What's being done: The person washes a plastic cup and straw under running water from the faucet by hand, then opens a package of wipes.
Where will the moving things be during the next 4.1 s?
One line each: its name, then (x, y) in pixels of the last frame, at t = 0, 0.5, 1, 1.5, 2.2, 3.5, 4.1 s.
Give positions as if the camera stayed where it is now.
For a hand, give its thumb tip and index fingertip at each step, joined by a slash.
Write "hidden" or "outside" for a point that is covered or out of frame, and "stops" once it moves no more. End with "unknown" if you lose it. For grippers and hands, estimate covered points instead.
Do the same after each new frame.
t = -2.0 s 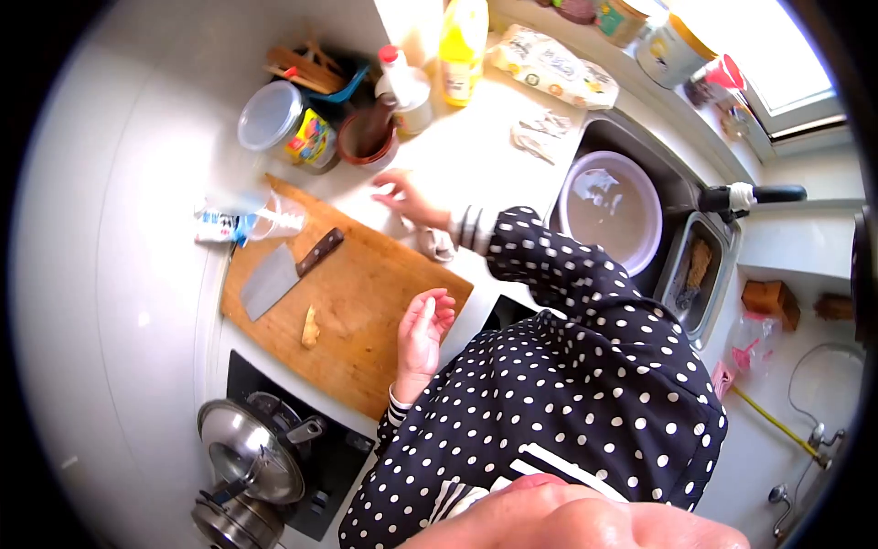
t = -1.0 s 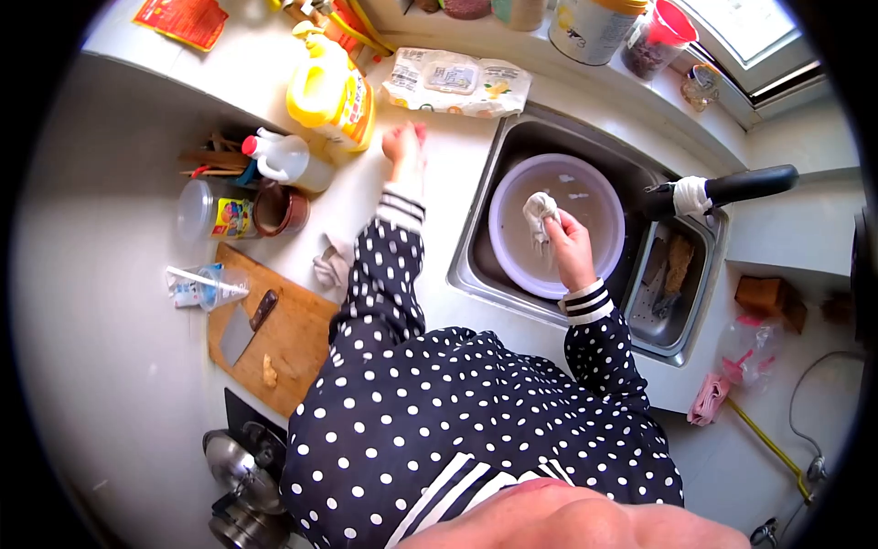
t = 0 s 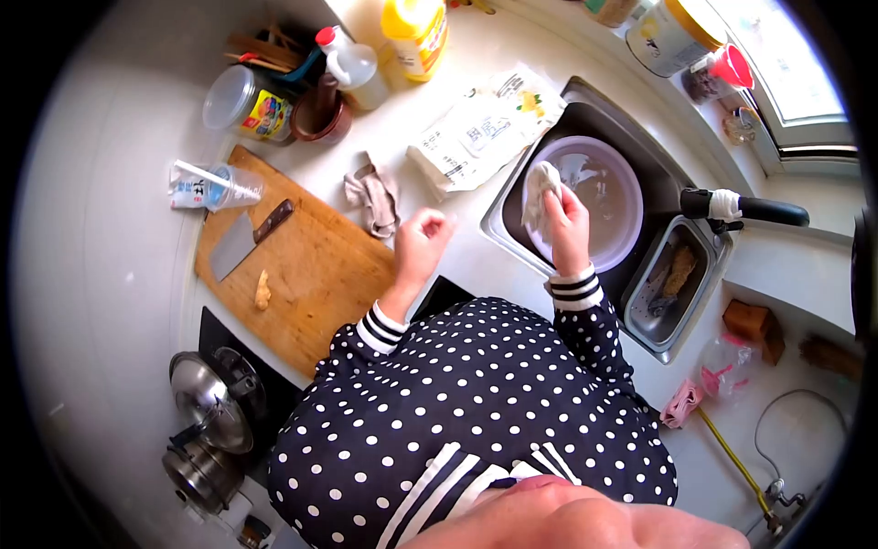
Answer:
white pack of wet wipes: (488, 129) (477, 135) (471, 163) stops
crumpled white wipe: (539, 189) (499, 143) (469, 112) hidden hidden hidden (465, 209)
left hand: (452, 220)/(446, 224) (440, 159)/(411, 150) (436, 201)/(422, 198) (429, 191)/(419, 197) (419, 191)/(418, 204) (422, 203)/(411, 204) (422, 202)/(413, 211)
right hand: (547, 193)/(540, 183) (486, 119)/(484, 112) (487, 110)/(488, 97) (445, 149)/(441, 145) (454, 161)/(459, 157) (481, 178)/(473, 171) (478, 213)/(471, 207)

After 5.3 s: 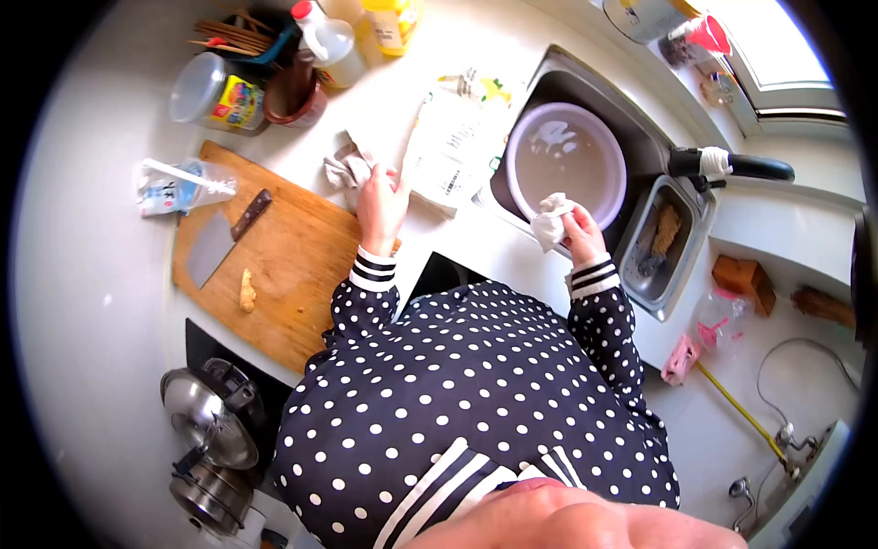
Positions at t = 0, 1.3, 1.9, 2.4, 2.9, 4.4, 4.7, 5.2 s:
crumpled white wipe: (551, 220) outside outside (499, 129) hidden (443, 189) (451, 171) hidden
left hand: (408, 176)/(393, 176) outside outside (415, 202)/(382, 192) (433, 190)/(421, 194) (420, 189)/(406, 189) (423, 193)/(408, 191) (430, 195)/(415, 195)
right hand: (562, 210)/(555, 202) outside outside (506, 136)/(503, 123) (490, 167)/(479, 153) (453, 178)/(440, 171) (456, 167)/(457, 161) (472, 148)/(471, 145)

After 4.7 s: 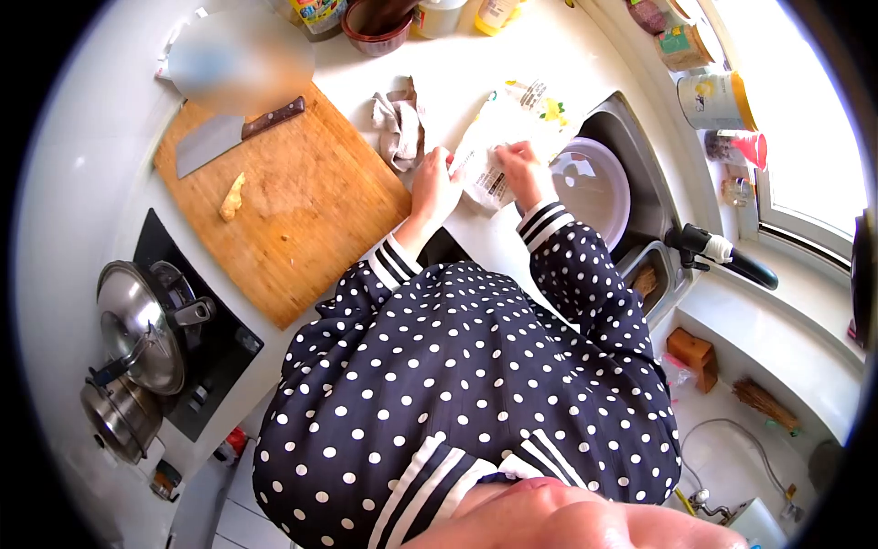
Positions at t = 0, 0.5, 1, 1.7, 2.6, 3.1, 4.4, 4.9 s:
crumpled white wipe: (497, 159) hidden hidden hidden (512, 117) hidden (528, 97) (549, 118)
right hand: (503, 158)/(505, 153) (519, 147)/(518, 144) (493, 135)/(487, 131) (502, 112)/(491, 109) (515, 132)/(501, 121) (518, 125)/(504, 105) (528, 124)/(526, 101) (555, 120)/(554, 104)

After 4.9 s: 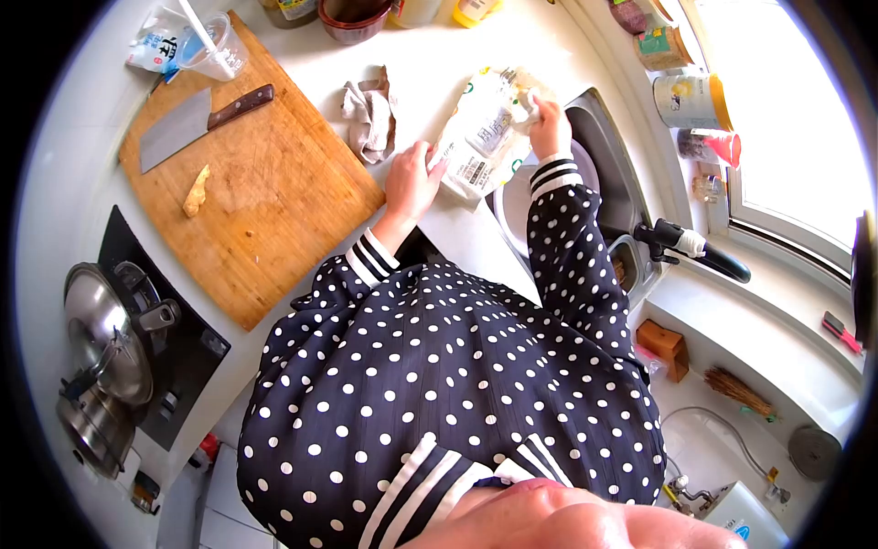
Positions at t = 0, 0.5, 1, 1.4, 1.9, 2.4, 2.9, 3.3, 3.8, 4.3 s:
white pack of wet wipes: (491, 133) (497, 133) (495, 127) (490, 134) (508, 152) (508, 151) (506, 151) (506, 153) (502, 153) (480, 144)
crumpled white wipe: (524, 111) (484, 177) (523, 104) (509, 111) (528, 189) (539, 204) (522, 164) (511, 169) (480, 196) (484, 169)
left hand: (445, 160)/(430, 153) (449, 152)/(445, 135) (487, 166)/(493, 138) (481, 174)/(489, 146) (501, 184)/(496, 156) (500, 174)/(489, 135) (503, 171)/(499, 145) (495, 169)/(497, 145) (492, 170)/(494, 143) (416, 152)/(401, 147)
right hand: (530, 114)/(529, 97) (501, 176)/(493, 166) (522, 116)/(521, 110) (512, 122)/(507, 115) (534, 192)/(530, 184) (544, 212)/(547, 200) (509, 180)/(506, 175) (500, 174)/(501, 173) (486, 206)/(480, 198) (494, 167)/(493, 159)

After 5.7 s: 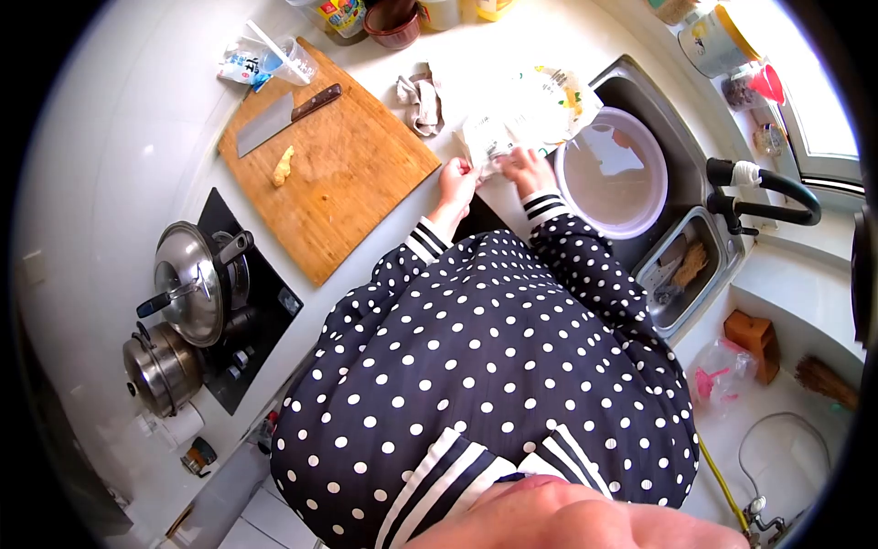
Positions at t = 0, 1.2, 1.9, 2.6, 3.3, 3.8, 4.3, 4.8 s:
crumpled white wipe: (499, 163) (484, 142) (508, 154) (535, 105) (540, 134) (544, 158) (525, 154) (503, 141)
left hand: (479, 166)/(473, 167) (467, 144)/(457, 141) (486, 146)/(468, 132) (469, 149)/(464, 155) (474, 143)/(467, 153) (475, 142)/(467, 154) (474, 143)/(467, 153) (484, 162)/(480, 169)
right hand: (513, 172)/(501, 162) (496, 157)/(484, 149) (515, 156)/(510, 150) (533, 105)/(530, 103) (538, 95)/(539, 92) (556, 164)/(538, 158) (536, 157)/(522, 152) (507, 133)/(507, 133)

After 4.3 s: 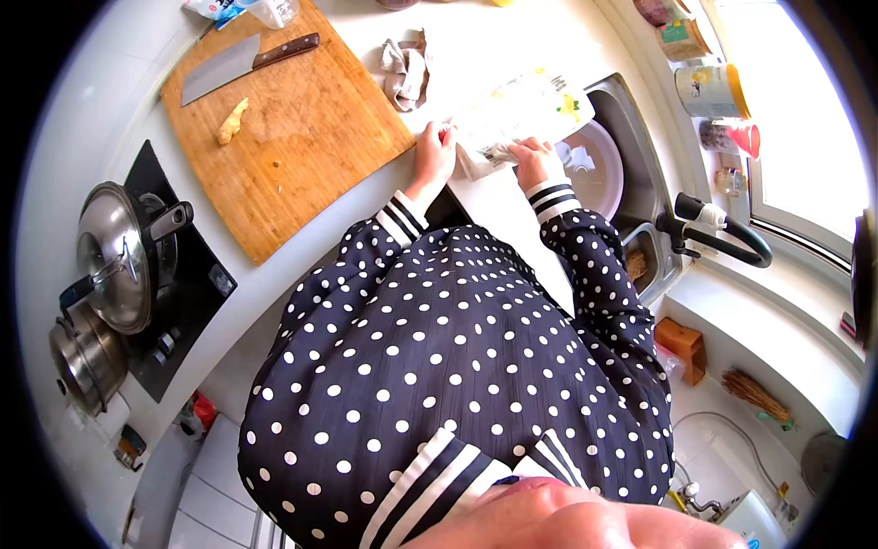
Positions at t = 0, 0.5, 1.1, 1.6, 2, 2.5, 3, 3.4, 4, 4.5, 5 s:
crumpled white wipe: (509, 151) (484, 131) (475, 143) (473, 146) (477, 161) (519, 116) (474, 154) (472, 159) (527, 101) (575, 73) (542, 73)
left hand: (455, 129)/(444, 137) (459, 149)/(452, 155) (457, 149)/(451, 153) (457, 150)/(452, 154) (458, 150)/(450, 155) (469, 146)/(447, 125) (464, 137)/(457, 116) (463, 137)/(456, 117) (462, 136)/(456, 116) (523, 136)/(523, 102) (538, 141)/(542, 110)
right hand: (520, 157)/(506, 149) (490, 124)/(489, 124) (481, 140)/(480, 139) (482, 142)/(476, 139) (484, 163)/(484, 161) (523, 112)/(528, 99) (484, 145)/(480, 141) (481, 151)/(476, 149) (526, 96)/(523, 95) (581, 78)/(582, 67) (547, 79)/(540, 75)

